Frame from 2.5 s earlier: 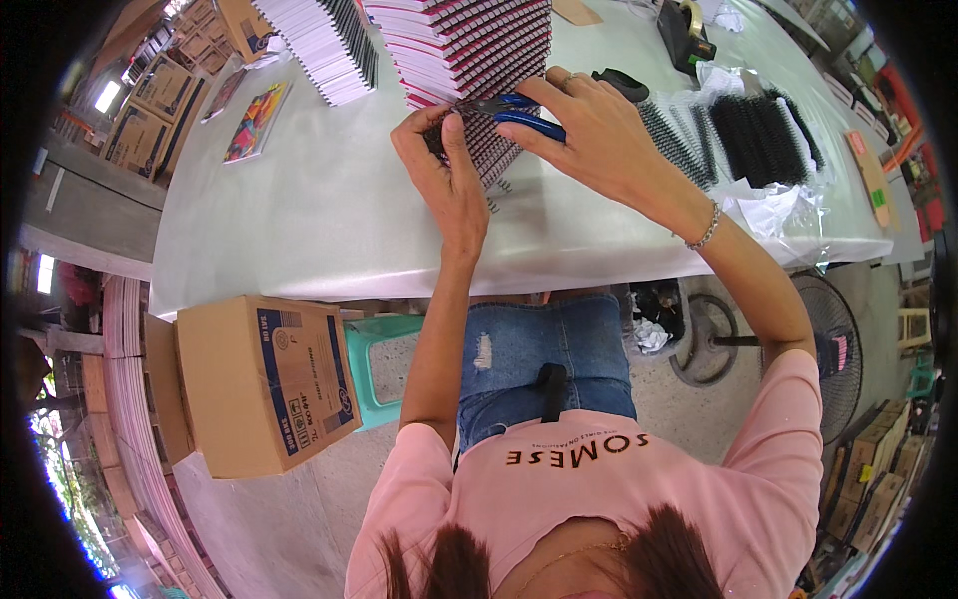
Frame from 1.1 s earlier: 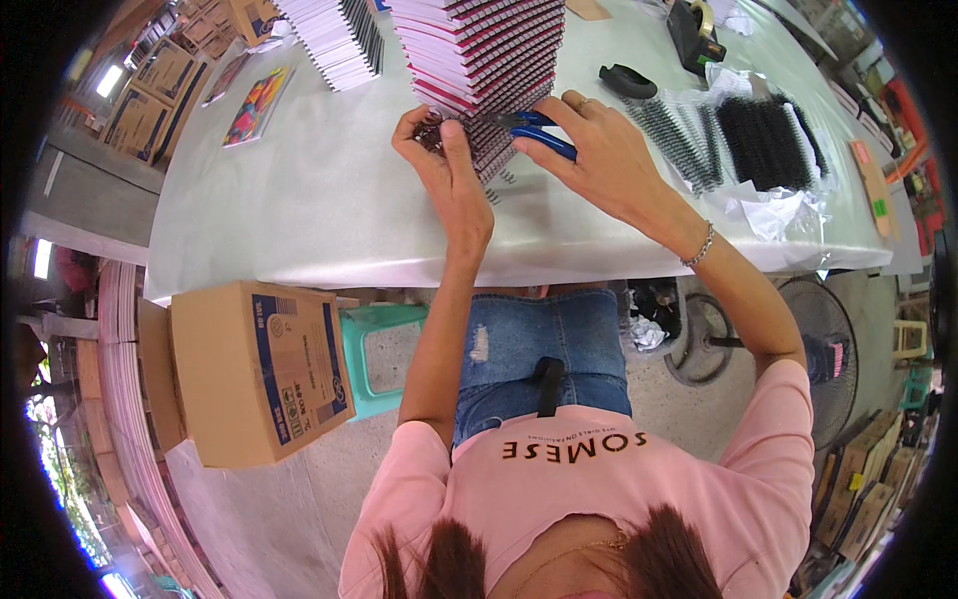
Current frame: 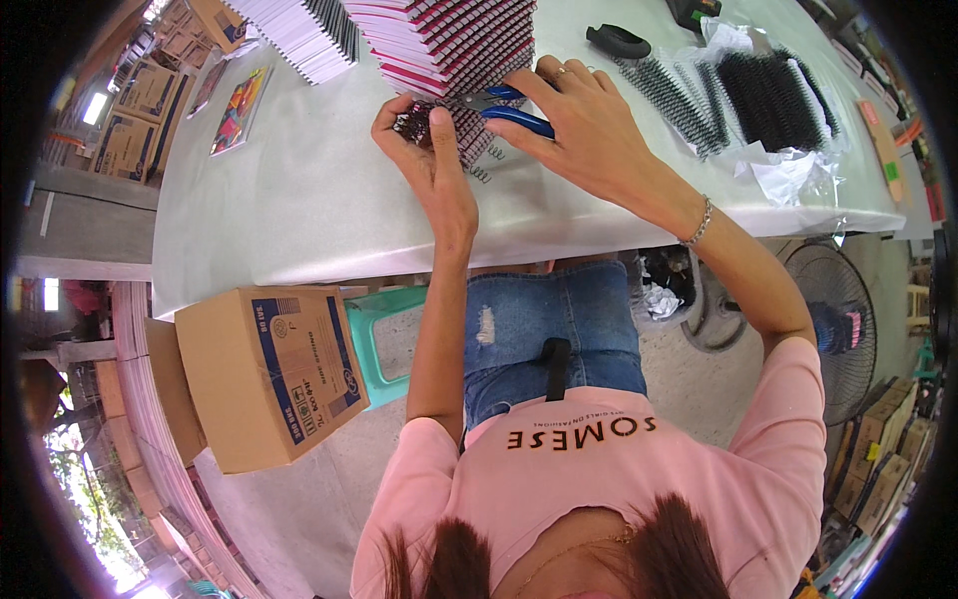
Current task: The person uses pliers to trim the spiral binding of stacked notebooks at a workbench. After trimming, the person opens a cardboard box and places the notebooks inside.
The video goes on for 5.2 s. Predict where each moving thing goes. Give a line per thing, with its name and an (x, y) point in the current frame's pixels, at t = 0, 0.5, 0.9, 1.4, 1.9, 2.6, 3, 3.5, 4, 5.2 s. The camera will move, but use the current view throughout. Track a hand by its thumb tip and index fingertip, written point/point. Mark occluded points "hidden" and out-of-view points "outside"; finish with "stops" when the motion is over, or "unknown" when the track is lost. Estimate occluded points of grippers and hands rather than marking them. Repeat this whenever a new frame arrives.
blue-handled cutting pliers: (504, 106) (501, 116) (506, 113) (499, 114) (495, 120) (505, 122) (507, 126) (508, 129) (504, 129) (515, 137)
bunch of black spiral coil offcuts: (415, 124) (413, 129) (411, 132) (420, 136) (423, 141) (431, 144) (432, 145) (427, 147) (436, 151) (431, 157)
left hand: (429, 110)/(413, 96) (427, 112)/(422, 103) (417, 116)/(419, 108) (433, 118)/(427, 109) (443, 124)/(427, 117) (456, 129)/(430, 119) (455, 128)/(429, 118) (441, 129)/(427, 122) (462, 132)/(438, 127) (419, 139)/(413, 131)
right hand: (495, 131)/(515, 84) (490, 137)/(511, 106) (497, 138)/(514, 92) (490, 135)/(508, 105) (492, 144)/(510, 103) (502, 147)/(517, 103) (503, 150)/(517, 105) (499, 150)/(516, 119) (503, 151)/(515, 109) (501, 158)/(522, 121)

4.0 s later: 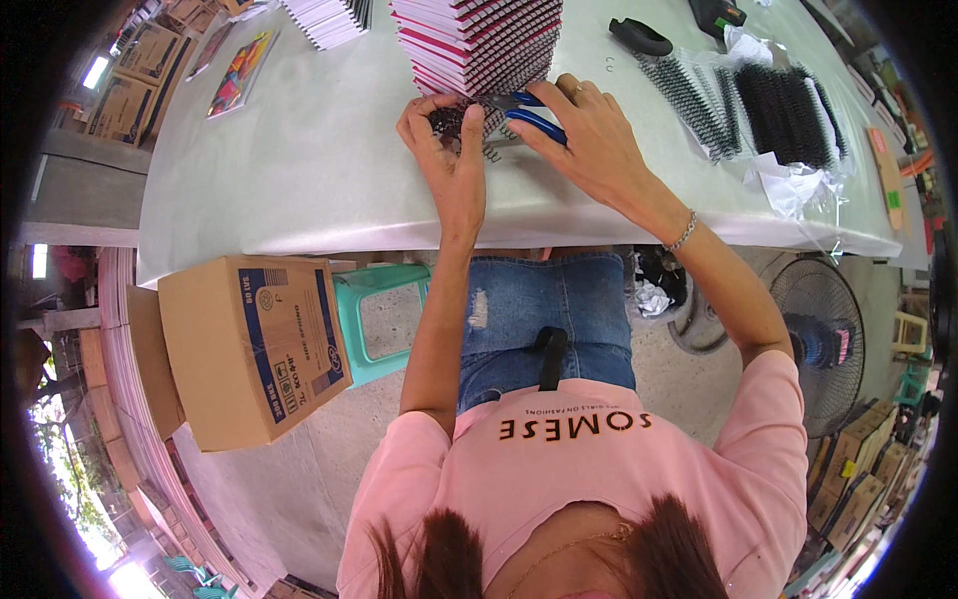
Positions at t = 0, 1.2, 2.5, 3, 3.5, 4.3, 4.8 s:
blue-handled cutting pliers: (519, 109) (530, 119) (508, 127) (530, 129) (513, 133) (517, 136) (522, 135)
bunch of black spiral coil offcuts: (446, 124) (440, 131) (439, 134) (429, 137) (445, 139) (448, 143) (452, 143)
left hand: (475, 108)/(451, 100) (430, 111)/(423, 103) (461, 124)/(438, 108) (455, 120)/(435, 111) (472, 133)/(453, 122) stops
right hand: (516, 131)/(532, 90) (514, 139)/(538, 103) (498, 147)/(517, 107) (512, 149)/(533, 118) (500, 151)/(520, 123) (504, 156)/(524, 125) (513, 157)/(533, 121)

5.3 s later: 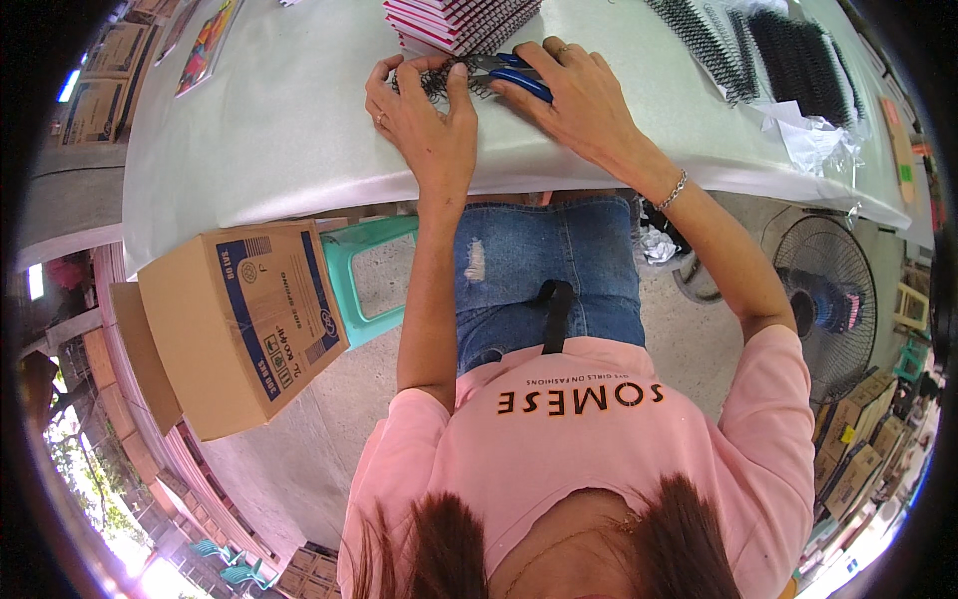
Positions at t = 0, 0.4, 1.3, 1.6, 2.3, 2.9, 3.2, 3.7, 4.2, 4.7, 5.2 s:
blue-handled cutting pliers: (507, 70) (518, 70) (522, 77) (510, 76) (503, 82) (507, 77) (510, 78) (493, 83) (610, 46) (618, 30) (618, 30)
bunch of black spiral coil offcuts: (434, 84) (428, 83) (437, 78) (440, 81) (439, 84) (453, 88) (455, 90) (453, 89) (455, 96) (451, 106) (471, 112)
left hand: (464, 71)/(437, 63) (450, 75)/(425, 65) (452, 86)/(428, 67) (464, 86)/(441, 69) (467, 83)/(444, 69) (473, 90)/(444, 69) (471, 86)/(446, 67) (468, 85)/(443, 68) (473, 95)/(443, 70) (484, 118)/(442, 75) (489, 141)/(465, 88)
right hand: (497, 94)/(518, 57) (507, 90)/(534, 65) (515, 94)/(539, 67) (511, 97)/(528, 62) (505, 97)/(528, 72) (514, 95)/(527, 57) (515, 97)/(527, 59) (505, 95)/(524, 69) (604, 68)/(617, 28) (499, 88)/(491, 68) (511, 147)/(492, 76)

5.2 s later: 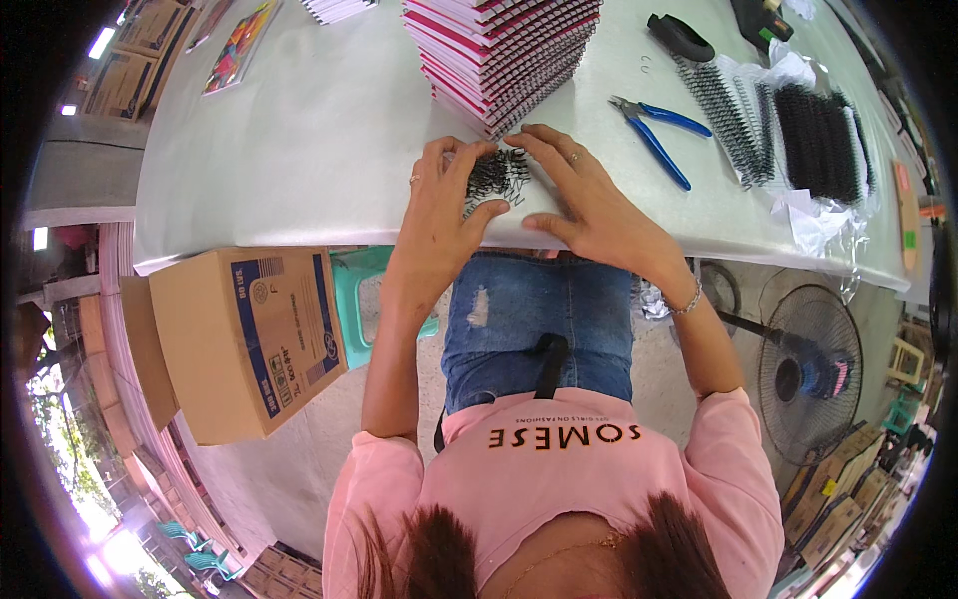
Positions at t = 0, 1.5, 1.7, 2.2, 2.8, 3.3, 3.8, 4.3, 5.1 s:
blue-handled cutting pliers: (654, 127) (654, 127) (654, 127) (654, 127) (654, 127) (659, 116) (722, 6) outside outside
bunch of black spiral coil offcuts: (494, 175) (585, 156) (678, 183) (713, 293) hidden hidden hidden hidden hidden
left hand: (508, 206)/(490, 148) (533, 209)/(535, 166) (616, 299)/(626, 214) outside/(745, 585) (256, 511)/(231, 375) unknown
right hand: (528, 214)/(519, 142) (561, 155)/(571, 140) (675, 143)/(661, 157) (721, 270)/(704, 278) (737, 245)/(716, 268) (638, 154)/(666, 99) (648, 56)/(673, 24) (491, 37)/outside (516, 40)/outside

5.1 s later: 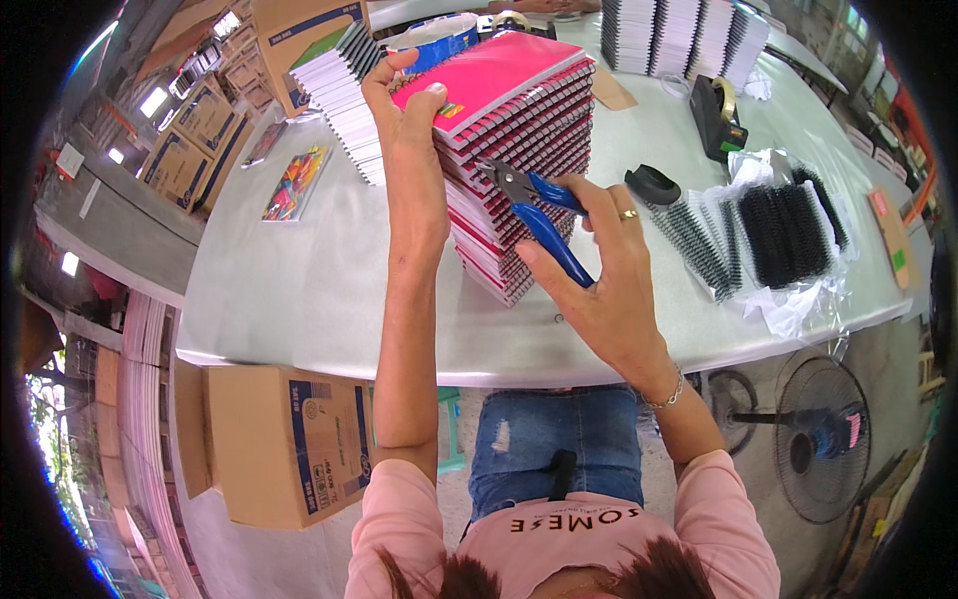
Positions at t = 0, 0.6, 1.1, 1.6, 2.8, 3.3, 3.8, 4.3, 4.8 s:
blue-handled cutting pliers: (536, 207) (529, 208) (529, 213) (537, 219) (538, 227) (544, 236) (523, 254) (539, 243) (545, 247)
right hand: (519, 250)/(559, 184) (520, 238)/(543, 201) (523, 250)/(564, 181) (524, 260)/(538, 220) (532, 255)/(570, 202) (534, 270)/(569, 208) (533, 271)/(517, 269) (533, 273)/(567, 215) (539, 274)/(554, 233)

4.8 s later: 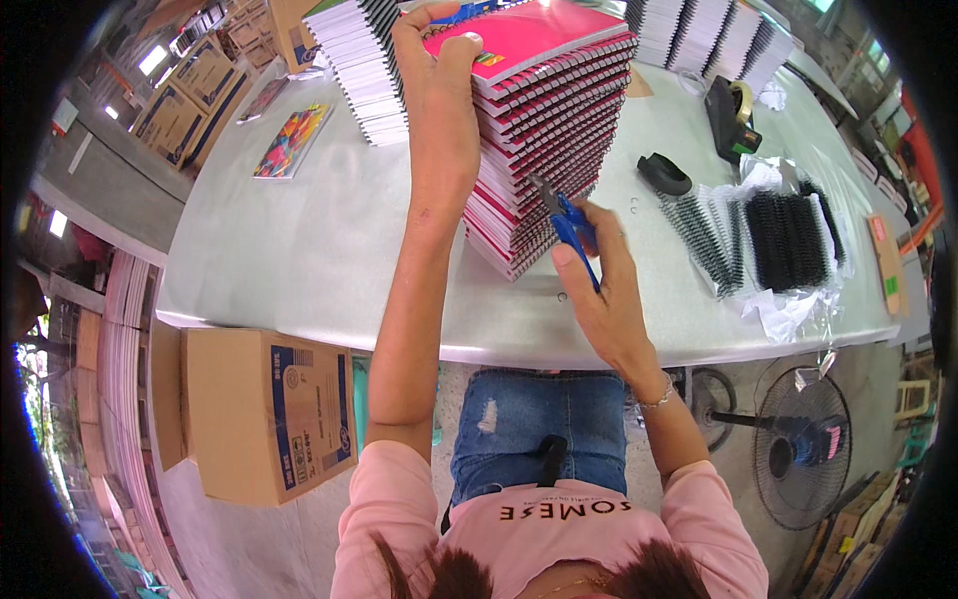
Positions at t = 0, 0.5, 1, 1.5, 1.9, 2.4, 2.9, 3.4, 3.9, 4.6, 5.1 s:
right hand: (553, 249)/(570, 208) (540, 243)/(580, 186) (537, 244)/(574, 189) (538, 245)/(568, 203) (541, 248)/(569, 203) (529, 247)/(568, 193) (536, 244)/(558, 205) (586, 214)/(532, 252) (543, 254)/(580, 200) (561, 242)/(543, 244) (545, 249)/(575, 203)

